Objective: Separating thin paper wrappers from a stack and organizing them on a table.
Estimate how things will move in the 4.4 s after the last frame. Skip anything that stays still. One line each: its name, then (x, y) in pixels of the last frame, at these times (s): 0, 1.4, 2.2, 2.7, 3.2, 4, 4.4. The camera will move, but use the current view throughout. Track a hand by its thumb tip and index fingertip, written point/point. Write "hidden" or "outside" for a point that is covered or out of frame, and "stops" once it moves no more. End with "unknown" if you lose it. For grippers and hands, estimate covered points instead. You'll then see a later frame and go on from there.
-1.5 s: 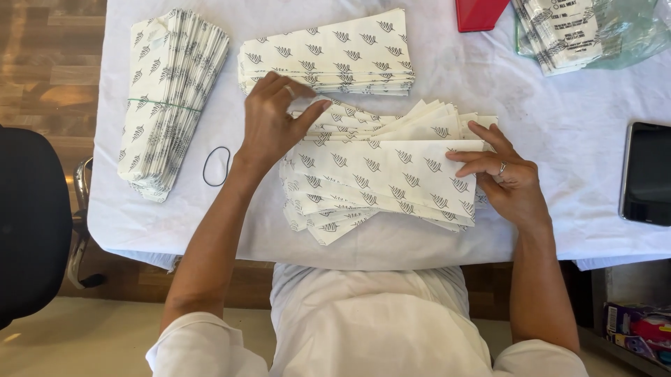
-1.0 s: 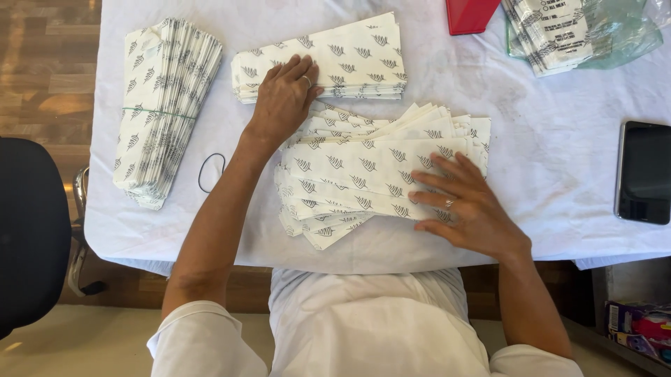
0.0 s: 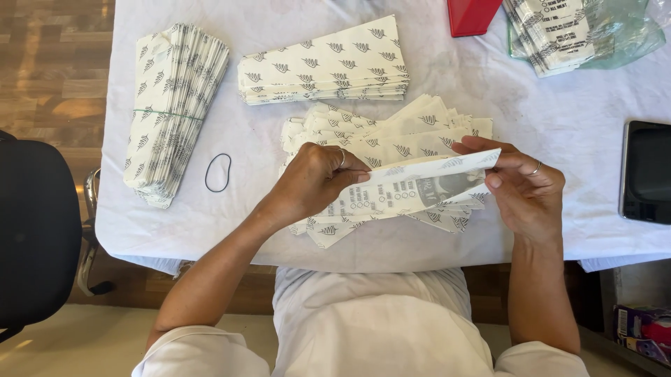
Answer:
leaf-printed paper wrapper: (419, 186) (419, 216) (446, 187) (415, 157) (330, 61) (322, 66) (322, 66)
leaf-printed paper wrapper: hidden hidden hidden hidden (372, 176) (428, 167) (425, 181)
left hand: (366, 175)/(369, 173) (365, 180)/(364, 192) (347, 162)/(341, 162) (312, 162)/(321, 156) (308, 87)/(308, 65) (367, 182)/(356, 180) (370, 198)/(358, 197)
right hand: (491, 180)/(486, 170) (506, 175)/(516, 163) (532, 188)/(544, 172) (503, 172)/(503, 155) (442, 196)/(431, 186) (521, 181)/(504, 138) (478, 183)/(502, 163)

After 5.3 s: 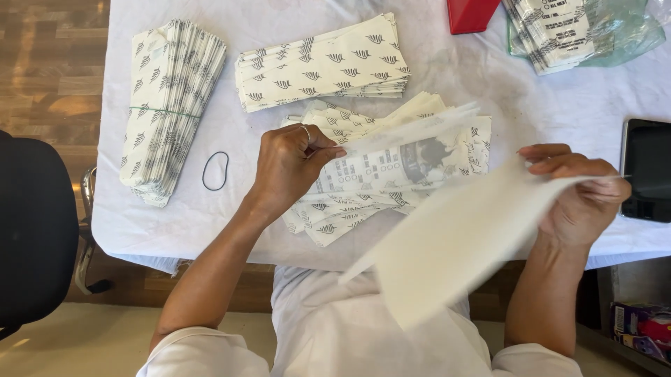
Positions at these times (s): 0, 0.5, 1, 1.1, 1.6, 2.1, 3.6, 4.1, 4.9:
plain white paper wrapper: (472, 239) (560, 132) (556, 140) (540, 152) (555, 129) stops
leaf-printed paper wrapper: (393, 157) (372, 161) (398, 174) (403, 175) (423, 200) (206, 97) (322, 61) stops
leaf-printed paper wrapper: hidden hidden hidden hidden hidden hidden (373, 86) (435, 173) (421, 191)
left hand: (342, 151)/(333, 151) (325, 163)/(307, 163) (345, 175)/(329, 170) (351, 175)/(334, 171) (288, 162)/(275, 155) (103, 105)/(111, 113) (327, 92)/(326, 99) (380, 185)/(367, 182) (381, 199)/(365, 197)
right hand: (553, 180)/(557, 175) (629, 128)/(646, 134) (623, 177)/outside (591, 167)/(627, 146) (524, 175)/(535, 170) (502, 176)/(460, 170) (542, 132)/(541, 129) (498, 166)/(502, 149) (471, 191)/(496, 159)

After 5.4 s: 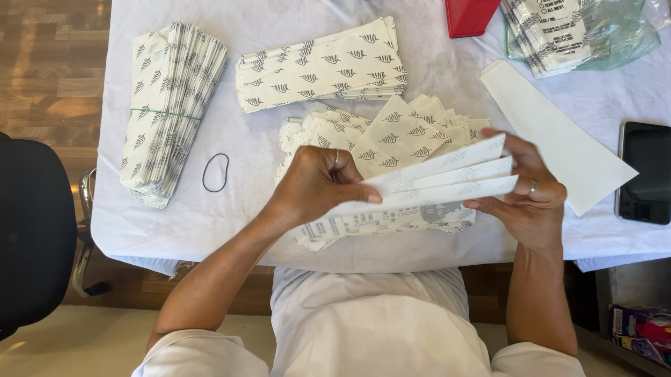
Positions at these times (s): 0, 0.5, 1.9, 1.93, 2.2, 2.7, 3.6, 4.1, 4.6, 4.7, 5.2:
leaf-printed paper wrapper: (419, 194) (440, 218) (426, 186) (416, 188) (361, 151) (371, 170) hidden hidden hidden hidden hidden
leaf-printed paper wrapper: hidden hidden hidden hidden hidden hidden (430, 187) (422, 193) (463, 241) (464, 216) (431, 206)
leaf-printed paper wrapper: hidden hidden hidden hidden hidden hidden hidden (439, 140) (389, 167) (396, 168) (379, 161)
left hand: (378, 193)/(354, 191) (369, 178)/(357, 176) (350, 199)/(328, 189) (345, 193)/(334, 181) (262, 107)/(260, 116) (306, 98)/(304, 89) (367, 175)/(357, 175) (369, 176)/(358, 176) (345, 155)/(341, 153) (346, 156)/(336, 163) (365, 206)/(364, 202)
right hand: (468, 203)/(491, 190) (512, 197)/(511, 188) (529, 161)/(532, 162) (514, 163)/(519, 165) (453, 172)/(435, 187) (458, 166)/(446, 192) (530, 180)/(509, 136) (509, 187)/(498, 158) (585, 203)/(564, 195) (560, 190)/(563, 177) (507, 164)/(525, 156)

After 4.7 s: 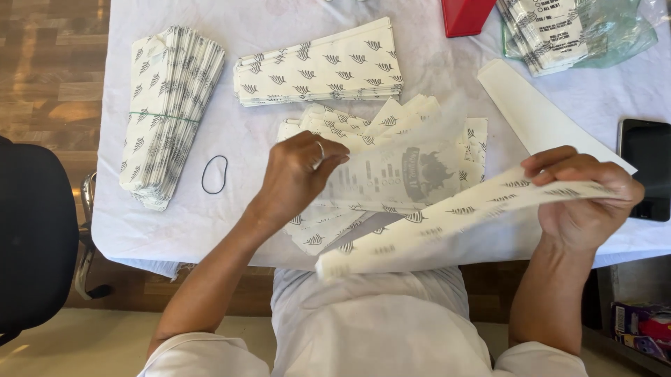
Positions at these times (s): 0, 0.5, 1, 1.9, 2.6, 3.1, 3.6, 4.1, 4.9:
leaf-printed paper wrapper: (461, 215) (429, 205) (507, 172) (370, 185) hidden hidden hidden hidden hidden
leaf-printed paper wrapper: (393, 168) (376, 161) (376, 184) (324, 65) (318, 65) stops
leaf-printed paper wrapper: hidden hidden hidden hidden (435, 163) (415, 187) (490, 224) (426, 201) (423, 202)
leaf-printed paper wrapper: hidden hidden hidden hidden hidden (436, 135) (385, 162) (378, 163) (422, 169)
left hand: (344, 156)/(334, 164) (363, 206)/(362, 202) (327, 161)/(324, 163) (307, 97)/(305, 77) (371, 169)/(363, 166) (363, 177)/(357, 176) (334, 150)/(329, 149) (321, 159)/(333, 173) (350, 209)/(335, 207)
right hand: (557, 188)/(560, 175) (505, 162)/(523, 155) (637, 141)/(649, 143) (460, 177)/(442, 192) (540, 159)/(507, 116) (480, 174)/(506, 145) (614, 169)/(585, 163) (512, 154)/(523, 151) (479, 183)/(501, 161)

